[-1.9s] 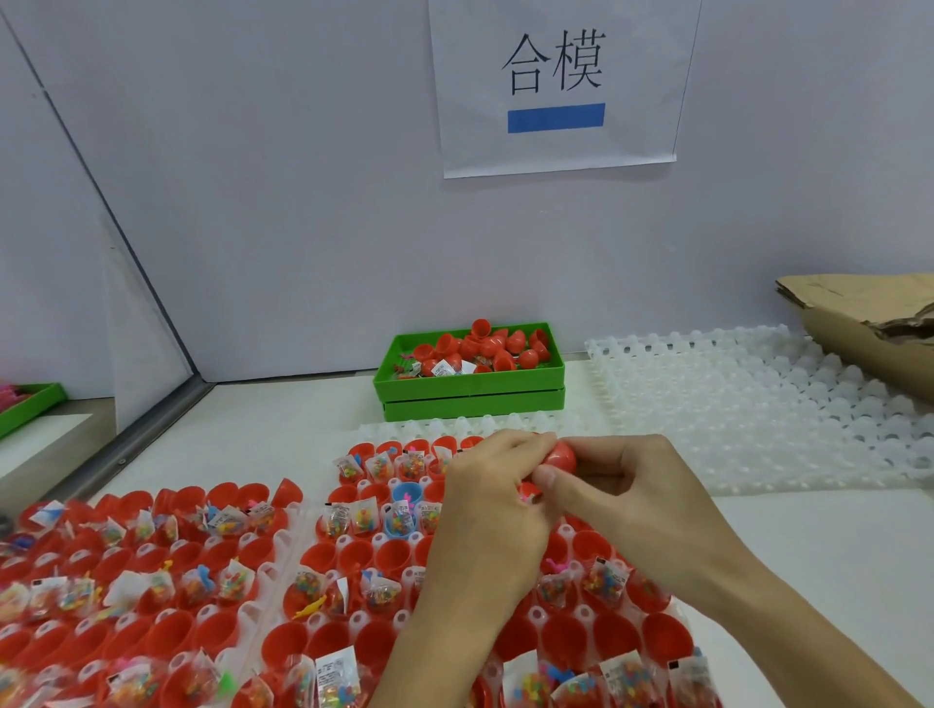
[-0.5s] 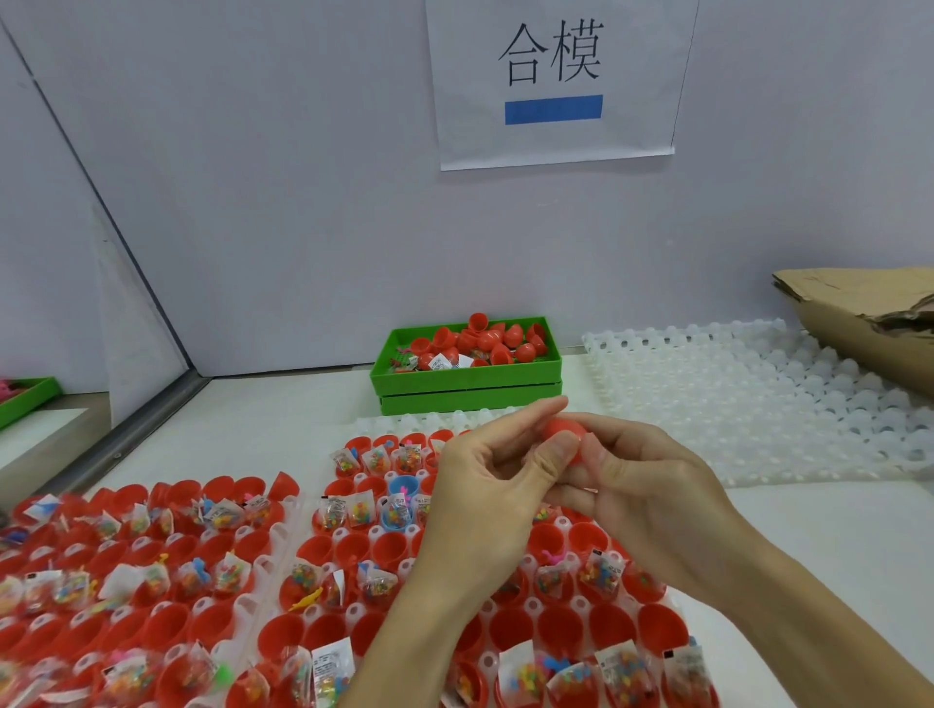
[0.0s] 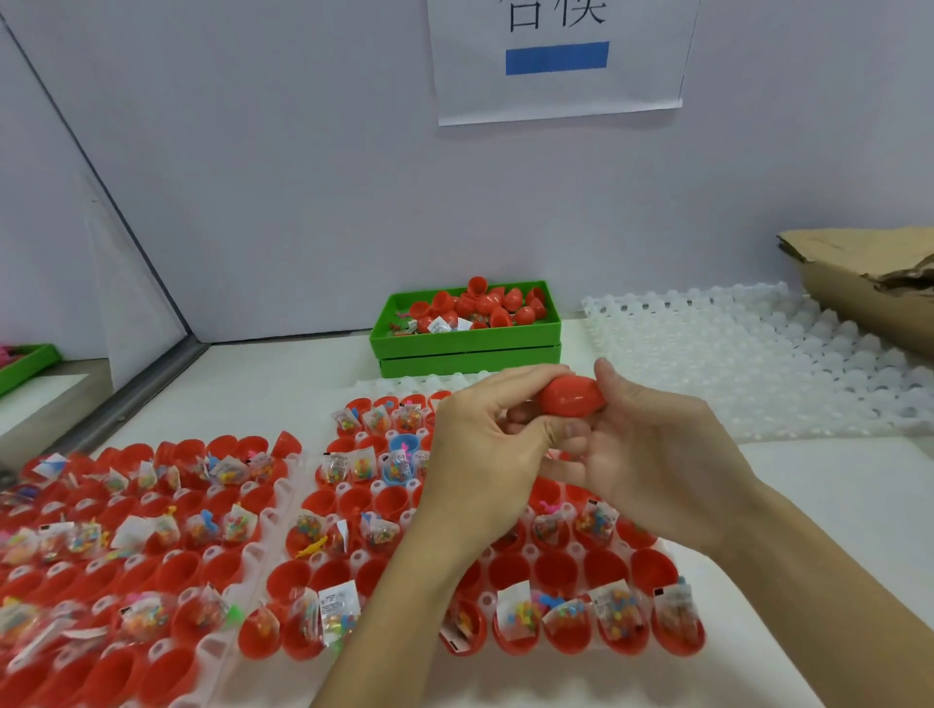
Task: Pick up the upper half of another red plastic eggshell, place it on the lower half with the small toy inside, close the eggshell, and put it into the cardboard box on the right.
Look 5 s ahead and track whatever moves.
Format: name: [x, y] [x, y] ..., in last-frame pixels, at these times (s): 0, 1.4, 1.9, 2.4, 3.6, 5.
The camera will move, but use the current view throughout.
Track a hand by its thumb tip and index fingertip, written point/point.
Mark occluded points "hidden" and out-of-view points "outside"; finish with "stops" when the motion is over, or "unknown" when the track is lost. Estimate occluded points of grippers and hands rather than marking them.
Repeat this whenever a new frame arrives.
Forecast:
red plastic toy egg: [571, 397] [568, 397] [538, 398] [550, 398] [557, 402] [563, 385]
left hand: [573, 420]/[578, 368] [575, 412]/[577, 378] [554, 405]/[548, 378] [557, 420]/[548, 377] [553, 417]/[555, 371] [569, 398]/[554, 355]
right hand: [583, 360]/[507, 396] [582, 360]/[517, 397] [553, 394]/[539, 382] [558, 395]/[549, 389] [560, 401]/[556, 391] [568, 394]/[533, 374]

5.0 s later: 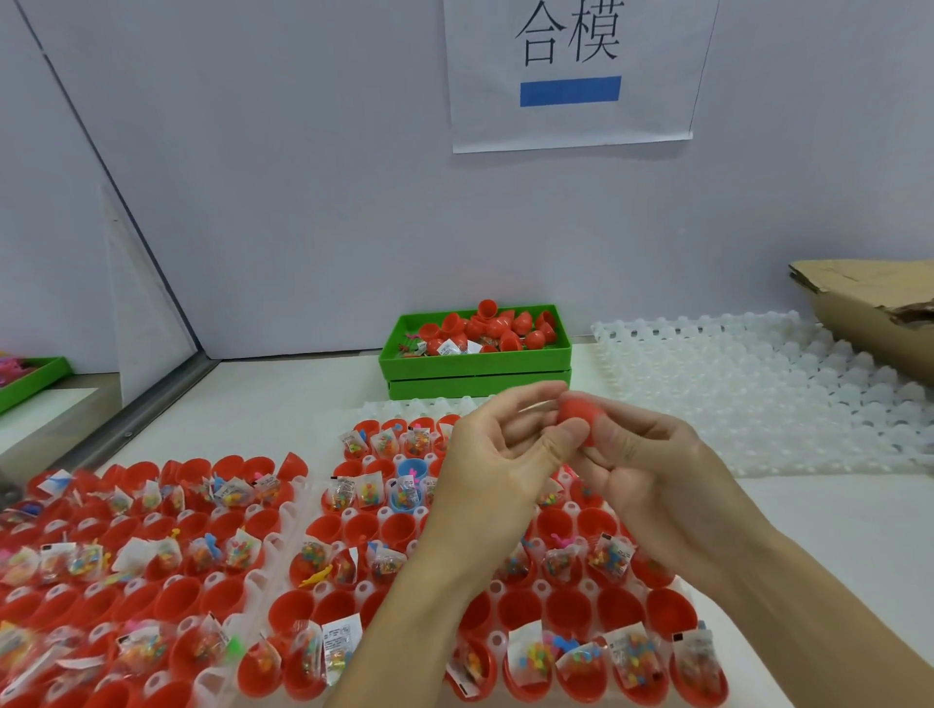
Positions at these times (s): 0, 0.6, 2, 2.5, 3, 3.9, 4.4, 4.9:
red plastic toy egg: [578, 415] [584, 422] [567, 433] [541, 417] [609, 325] hidden hidden hidden
left hand: [585, 428]/[568, 383] [586, 434]/[576, 386] [574, 442]/[577, 417] [560, 414]/[537, 415] [573, 401]/[558, 392] [563, 401]/[573, 405] [430, 397]/[448, 390] [455, 399]/[471, 395]
right hand: [584, 424]/[547, 402] [587, 427]/[553, 408] [576, 423]/[571, 410] [532, 470]/[543, 400] [610, 328]/[601, 316] [751, 334]/[729, 318] [653, 431]/[630, 419] [594, 407]/[574, 404]

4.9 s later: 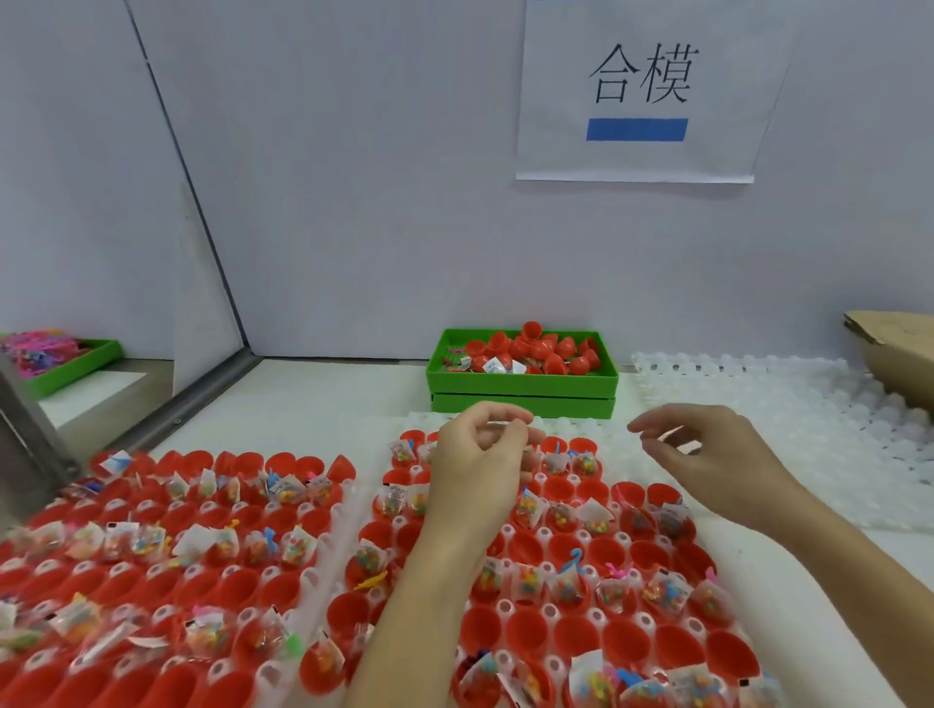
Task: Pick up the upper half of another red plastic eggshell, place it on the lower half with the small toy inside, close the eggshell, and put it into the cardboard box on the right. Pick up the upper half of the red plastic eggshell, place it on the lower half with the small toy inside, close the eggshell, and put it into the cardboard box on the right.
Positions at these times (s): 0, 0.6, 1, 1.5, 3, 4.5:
red plastic eggshell with toy inside: [585, 457] [585, 458] [580, 436] [598, 456] [604, 437] [604, 429]
left hand: [515, 419]/[533, 417] [513, 420]/[531, 417] [565, 427]/[539, 419] [617, 480]/[586, 438] [615, 454]/[616, 431] [603, 447]/[605, 407]
right hand: [645, 439]/[627, 435] [570, 436]/[574, 443] [584, 419]/[591, 431] [616, 446]/[621, 462] [610, 441]/[608, 419] [618, 435]/[614, 409]

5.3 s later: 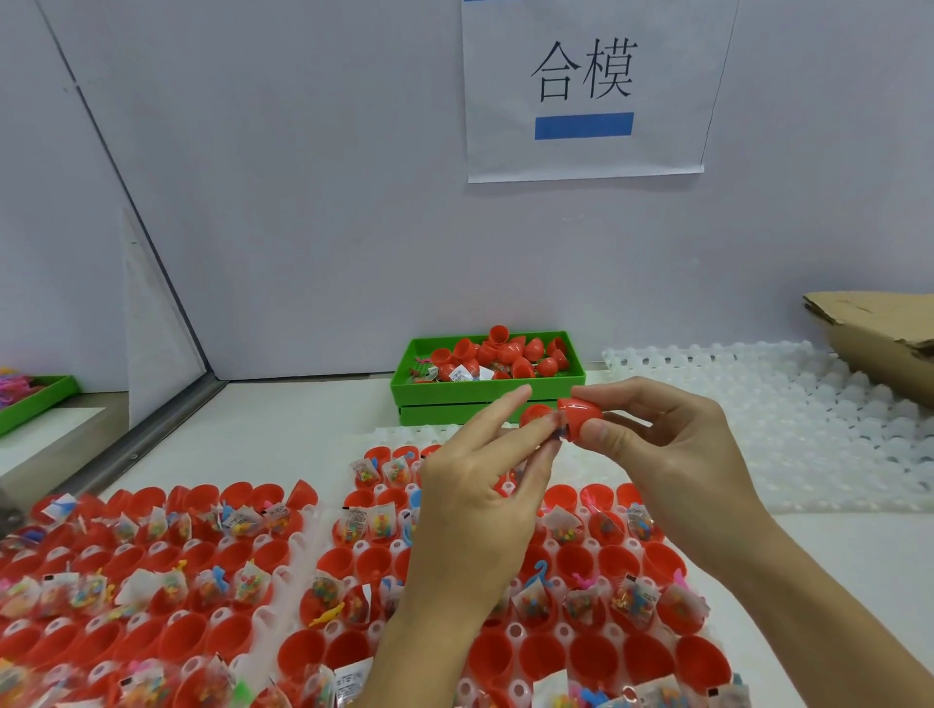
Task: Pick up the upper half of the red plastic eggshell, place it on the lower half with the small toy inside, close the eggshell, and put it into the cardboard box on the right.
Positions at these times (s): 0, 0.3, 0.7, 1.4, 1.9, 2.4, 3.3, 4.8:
red plastic eggshell with toy inside: [562, 420] [562, 423] [561, 423] [556, 430] [557, 433] [554, 430] [553, 432] [551, 448]
left hand: [556, 436]/[551, 387] [550, 436]/[554, 399] [562, 449]/[538, 382] [564, 450]/[552, 393] [555, 449]/[549, 401] [551, 438]/[548, 395] [535, 430]/[544, 404] [565, 440]/[568, 463]
right hand: [582, 426]/[570, 395] [580, 432]/[568, 398] [574, 433]/[570, 400] [570, 429]/[554, 408] [558, 447]/[561, 425] [556, 453]/[557, 413] [574, 421]/[551, 413] [572, 416]/[550, 479]

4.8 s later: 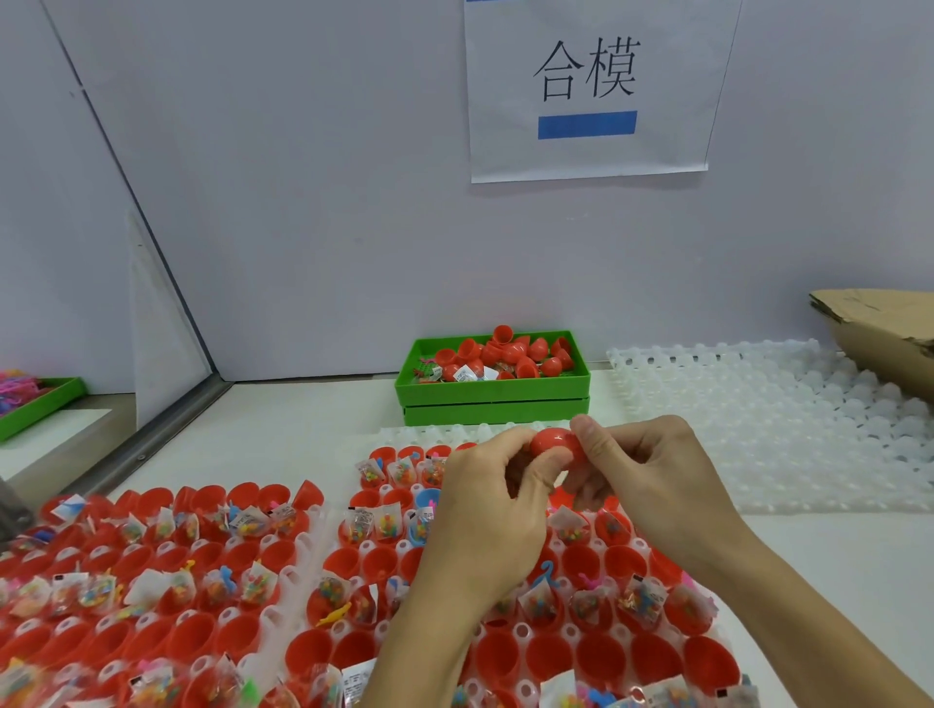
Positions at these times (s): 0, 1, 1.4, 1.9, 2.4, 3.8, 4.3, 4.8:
red plastic eggshell with toy inside: [556, 448] [556, 440] [570, 453] [575, 456] [584, 477] [582, 470] [615, 450] [585, 458]
left hand: [569, 440]/[573, 463] [537, 421]/[553, 475] [566, 463]/[581, 430] [570, 462]/[571, 439] [582, 490]/[586, 489] [598, 482]/[608, 457] [588, 451]/[580, 441] [586, 464]/[586, 449]
right hand: [577, 416]/[555, 479] [557, 440]/[540, 427] [569, 453]/[559, 434] [585, 452]/[564, 436] [580, 469]/[563, 478] [590, 446]/[538, 462] [597, 473]/[590, 394] [612, 456]/[596, 394]

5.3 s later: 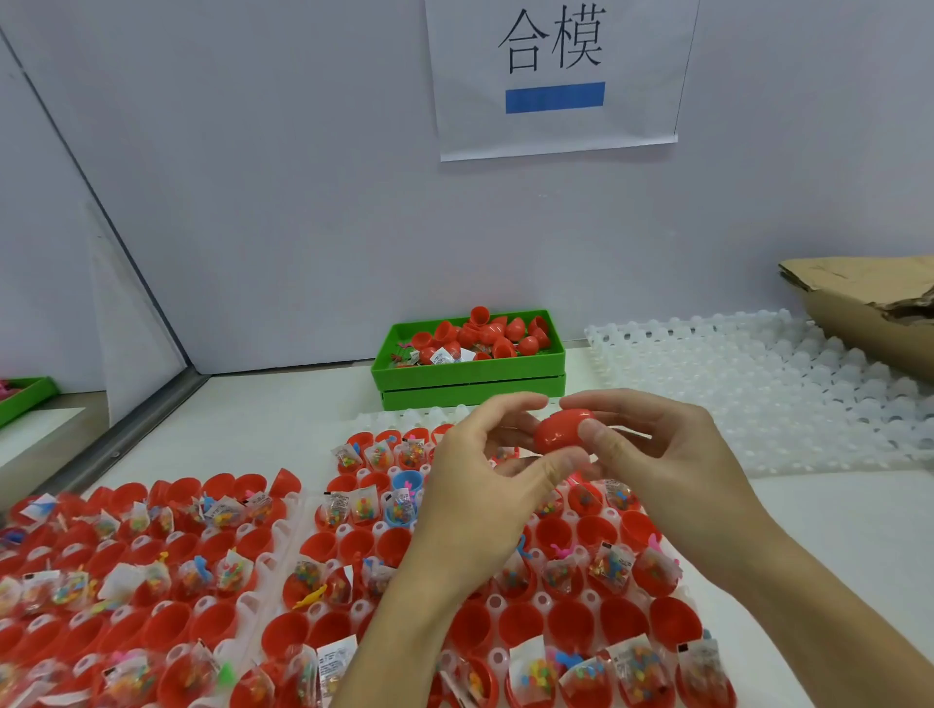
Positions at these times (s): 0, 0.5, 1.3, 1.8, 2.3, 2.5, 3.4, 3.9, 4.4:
left hand: [582, 451]/[559, 400] [567, 453]/[550, 406] [551, 428]/[562, 416] [551, 437]/[562, 431] [548, 431]/[552, 423] [553, 439]/[560, 431] [555, 439]/[568, 431] [552, 428]/[557, 403] [564, 447]/[557, 395]
right hand: [579, 424]/[561, 405] [571, 435]/[569, 398] [561, 447]/[567, 394] [561, 456]/[564, 405] [562, 458]/[567, 402] [563, 455]/[571, 399] [565, 453]/[574, 394] [564, 458]/[573, 405] [568, 445]/[581, 394]

